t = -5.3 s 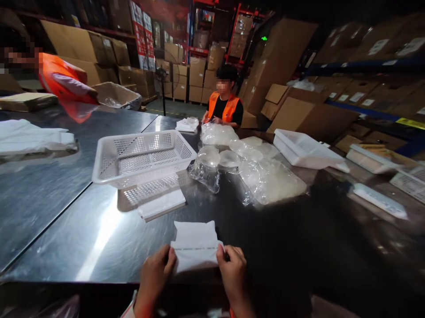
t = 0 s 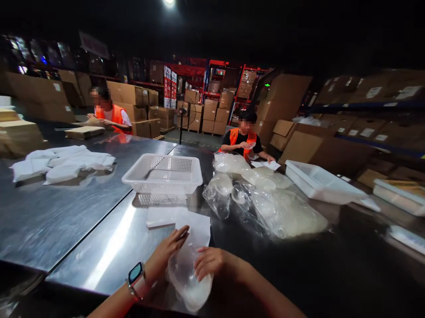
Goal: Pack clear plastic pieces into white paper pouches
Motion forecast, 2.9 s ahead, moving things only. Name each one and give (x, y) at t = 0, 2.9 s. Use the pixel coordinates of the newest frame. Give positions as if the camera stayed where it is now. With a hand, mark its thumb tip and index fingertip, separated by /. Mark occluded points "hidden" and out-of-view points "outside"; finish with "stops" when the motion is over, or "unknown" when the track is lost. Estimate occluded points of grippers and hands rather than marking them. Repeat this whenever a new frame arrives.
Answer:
white paper pouch: (193, 231) (211, 227)
left hand: (181, 247)/(193, 239) (200, 242)/(200, 248)

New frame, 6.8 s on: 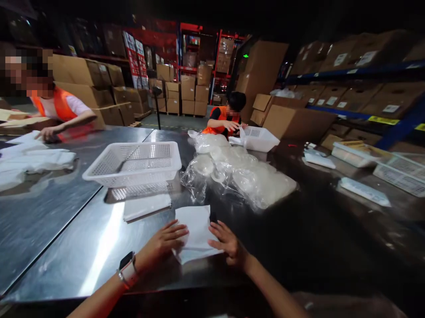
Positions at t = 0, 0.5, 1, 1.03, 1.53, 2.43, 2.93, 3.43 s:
white paper pouch: (195, 232) (196, 246) (198, 248) (197, 248) (197, 254) (191, 246) (179, 253) (48, 196)
left hand: (176, 246)/(185, 249) (172, 262)/(179, 266) (172, 252)/(174, 268) (173, 252)/(174, 268) (175, 255)/(175, 271) (191, 261)/(204, 246) (171, 256)/(183, 251) (88, 193)/(92, 192)
right hand: (217, 251)/(206, 245) (224, 275)/(213, 267) (224, 256)/(216, 251) (223, 255)/(216, 250) (221, 251)/(217, 250) (210, 255)/(210, 235) unknown

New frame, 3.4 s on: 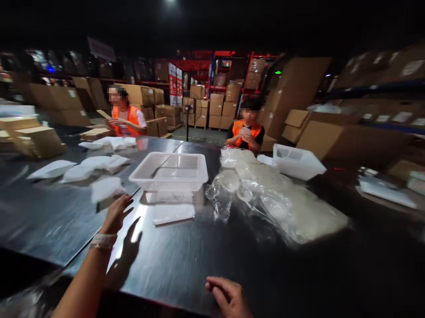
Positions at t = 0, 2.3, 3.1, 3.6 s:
white paper pouch: (107, 189) (104, 169) stops
white paper pouch: hidden (170, 212) (144, 233) (198, 235)
clear round plastic piece: hidden (250, 221) (194, 204) (198, 274)
left hand: (132, 191)/(134, 191) (160, 224)/(168, 221) (138, 238)/(152, 230) (173, 260)/(202, 245)
right hand: (214, 285)/(206, 278) (247, 230)/(243, 225) (194, 211)/(190, 210) (203, 292)/(205, 287)

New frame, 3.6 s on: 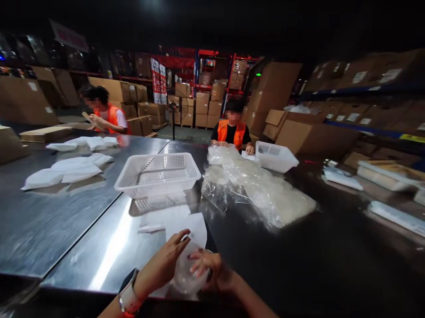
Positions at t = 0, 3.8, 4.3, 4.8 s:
white paper pouch: (188, 231) (206, 216) (206, 226) (202, 237)
white adhesive backing strip: hidden (212, 238) (251, 248) hidden
left hand: (164, 260)/(192, 241) (195, 222)/(189, 231) (194, 231)/(184, 241) (175, 226)/(195, 229)
right hand: (195, 285)/(197, 279) (192, 233)/(188, 235) (284, 264)/(272, 269) (283, 281)/(277, 268)

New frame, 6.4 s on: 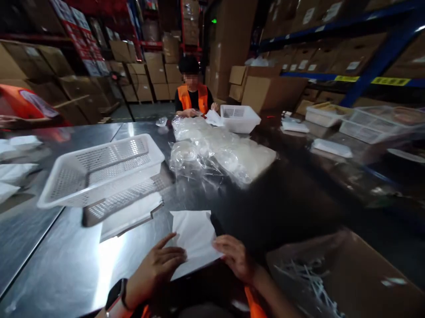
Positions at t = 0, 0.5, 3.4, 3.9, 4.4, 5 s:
white paper pouch: hidden hidden hidden (152, 196) (167, 205) (179, 206)
clear round plastic piece: hidden hidden hidden hidden (205, 172) (198, 185)
left hand: (176, 261)/(189, 262) (168, 239)/(172, 236) unknown
right hand: (224, 261)/(209, 247) (215, 234)/(210, 239) (187, 158)/(189, 146) (187, 155)/(190, 148) (200, 172)/(198, 173) (212, 188)/(209, 190)

